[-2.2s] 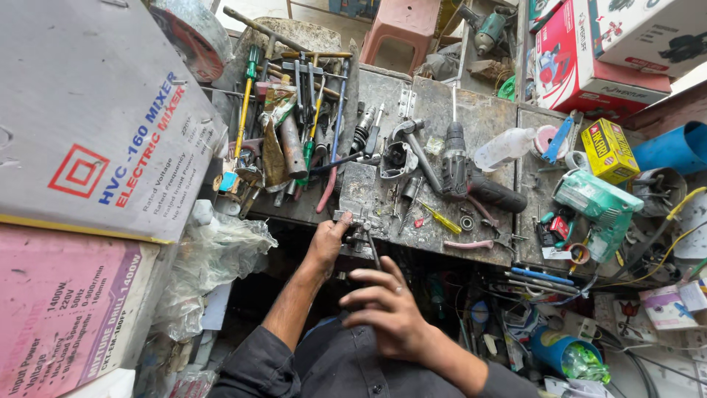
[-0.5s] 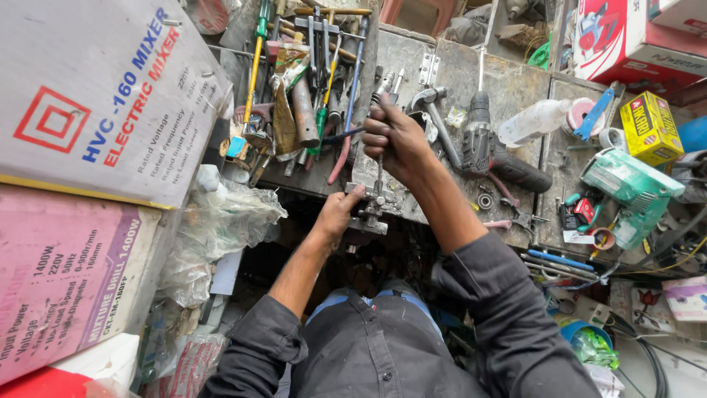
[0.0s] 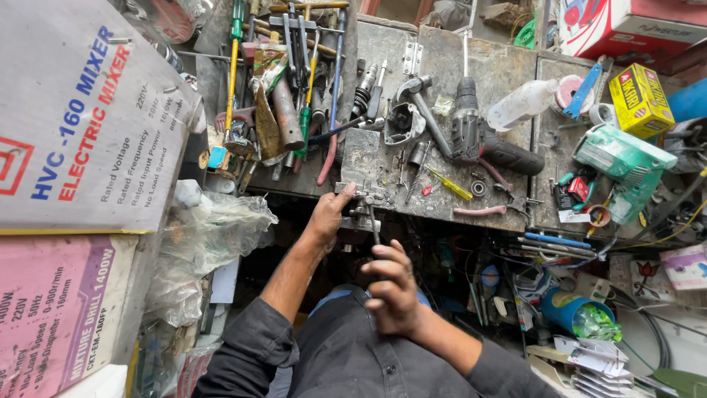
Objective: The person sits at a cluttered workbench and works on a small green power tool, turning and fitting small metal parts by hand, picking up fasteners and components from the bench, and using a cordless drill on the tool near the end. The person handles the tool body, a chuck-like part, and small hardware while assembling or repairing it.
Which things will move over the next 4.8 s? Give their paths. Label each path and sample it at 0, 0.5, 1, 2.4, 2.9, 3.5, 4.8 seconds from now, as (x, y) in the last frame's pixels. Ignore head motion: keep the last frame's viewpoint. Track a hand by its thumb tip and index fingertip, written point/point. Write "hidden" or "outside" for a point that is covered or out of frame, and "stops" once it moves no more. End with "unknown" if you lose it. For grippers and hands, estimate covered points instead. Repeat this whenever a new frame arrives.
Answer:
thin steel rod (drill bit): (374, 229) (392, 166) (428, 206) (450, 221) (491, 203) (504, 220) (494, 205)
short steel spindle shaft: hidden hidden hidden (370, 252) (451, 238) (450, 215) (422, 178)
left hand: (353, 182)/(366, 197) (352, 178)/(368, 187) (337, 184)/(362, 187) (365, 254)/(360, 238) (439, 250)/(434, 235) (445, 223)/(437, 218) (433, 216)/(420, 210)
right hand: (362, 299)/(372, 289) (374, 75)/(381, 101) (433, 186)/(424, 195) (453, 208)/(447, 214) (497, 199)/(479, 193) (510, 193)/(496, 185) (502, 201)/(500, 201)

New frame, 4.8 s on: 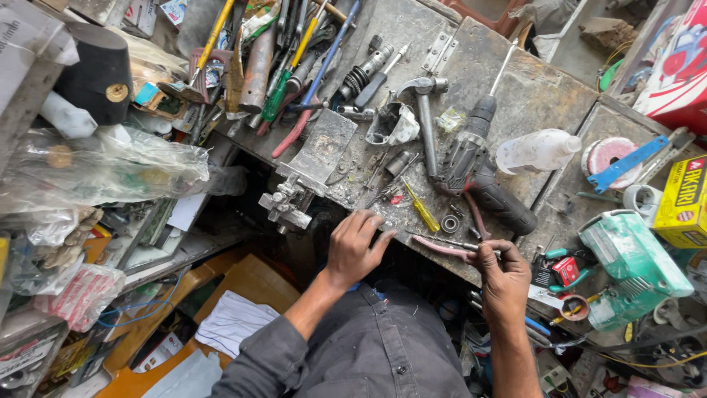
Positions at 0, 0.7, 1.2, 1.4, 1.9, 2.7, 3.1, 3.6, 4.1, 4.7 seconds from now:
metal bearing puller: (286, 201) (286, 201) (289, 199) (291, 197) (294, 202) (297, 201) (293, 201) (296, 201) (338, 205) (359, 223)
thin steel rod (drill bit): (470, 247) (332, 245) (327, 248) (324, 245) (314, 243) hidden hidden (309, 243) (478, 257) (515, 254)
left hand: (391, 233)/(380, 222) (299, 225)/(293, 166) (307, 220)/(303, 156) (303, 220)/(307, 170) (292, 212)/(300, 177) (285, 211)/(302, 179) (294, 210)/(304, 181) (309, 225)/(317, 199) (347, 226)/(352, 203) (367, 241)/(371, 219)
right hand: (480, 246)/(479, 246) (358, 247)/(357, 249) (353, 252)/(352, 253) (345, 247)/(345, 249) (314, 248)/(327, 258) (245, 215)/(240, 227) (295, 232)/(300, 231) (316, 254)/(322, 255) (473, 268)/(480, 262) (510, 250)/(524, 253)

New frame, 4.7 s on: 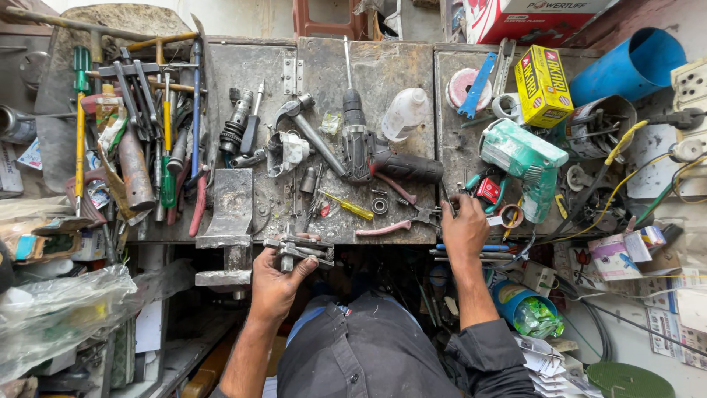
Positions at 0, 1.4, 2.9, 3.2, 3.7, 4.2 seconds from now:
metal bearing puller: (299, 249) (316, 246) (295, 213) stops
small round steel gear: hidden (350, 251) (403, 240) (411, 238) (418, 240) (422, 246)
left hand: (317, 260)/(310, 239) (326, 262)/(321, 229) (292, 220)/(284, 217) (300, 229)/(283, 220) (325, 227)/(307, 205) (375, 207)/(383, 198)
right hand: (442, 199)/(454, 196) (359, 252)/(350, 239) (407, 249)/(407, 234) (423, 242)/(421, 236) (431, 250)/(420, 228) (431, 254)/(426, 235)

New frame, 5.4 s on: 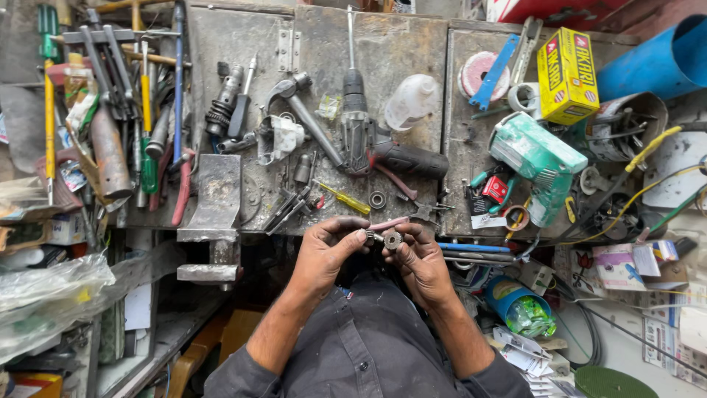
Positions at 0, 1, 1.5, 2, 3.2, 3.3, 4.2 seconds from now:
small round steel gear: (392, 239) (361, 262) (354, 264) (353, 268) (358, 285) (358, 284) (331, 301)
short steel spindle shaft: (373, 235) (327, 272) (316, 276) (314, 281) (311, 307) (314, 303) (306, 312)
left hand: (362, 235)/(367, 226) (323, 273)/(326, 262) (314, 278)/(316, 265) (316, 283)/(316, 271) (313, 304)/(307, 298) (312, 310)/(312, 299) (301, 320)/(301, 294)
right hand: (403, 247)/(399, 227) (371, 257)/(358, 249) (366, 259)/(351, 252) (365, 262)/(351, 252) (355, 300)/(354, 272) (356, 298)/(356, 269) (341, 313)/(340, 277)

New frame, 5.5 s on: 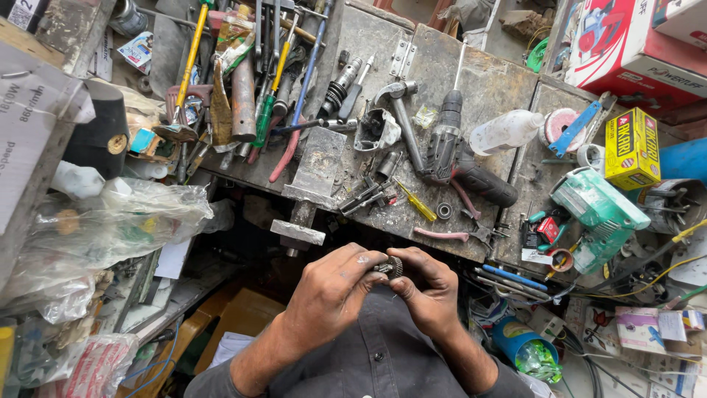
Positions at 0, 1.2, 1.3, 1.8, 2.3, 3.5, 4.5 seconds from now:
small round steel gear: (394, 268) (375, 254) (365, 239) (337, 204) (313, 175) (330, 167) (338, 161)
short steel spindle shaft: (382, 268) (361, 258) (354, 242) hidden hidden (329, 165) (338, 159)
steel socket: (389, 164) (389, 164) (389, 164) (389, 164) (389, 164) (388, 163) (404, 164)
left hand: (379, 277)/(381, 257) (360, 268)/(359, 249) (351, 251)/(350, 231) (302, 200)/(302, 176) (310, 186)/(309, 164) (336, 172)/(328, 155) (342, 170)/(334, 153)
right hand: (392, 282)/(392, 253) (375, 268)/(371, 236) (368, 252)/(365, 222) (328, 175)/(328, 152) (324, 178)/(325, 153) (375, 164)/(396, 152) (413, 152)/(398, 141)

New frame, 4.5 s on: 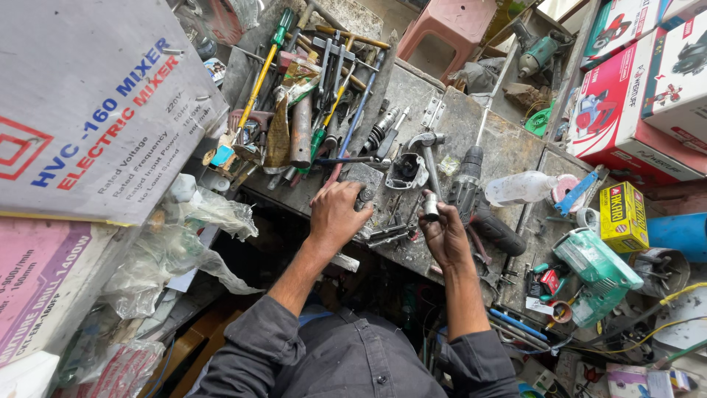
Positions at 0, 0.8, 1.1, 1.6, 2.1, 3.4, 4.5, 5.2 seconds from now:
steel socket: (431, 206) (374, 191) (375, 194) (376, 193) (368, 192) stops
steel claw hammer: (430, 163) (430, 163) (430, 163) (430, 163) (430, 163) (430, 163) (426, 154) (448, 142)
left hand: (369, 204)/(363, 187) (374, 202)/(363, 195) (374, 200)/(364, 193) (372, 200)/(368, 186) (361, 203)/(371, 159) (348, 203)/(360, 173) (363, 204)/(359, 173) (368, 203)/(368, 177)
right hand: (437, 196)/(422, 184) (379, 200)/(378, 178) (380, 201)/(379, 180) (380, 203)/(376, 180) (365, 202)/(373, 183) (349, 199)/(362, 170) (421, 175)/(432, 154) (439, 149)/(440, 150)

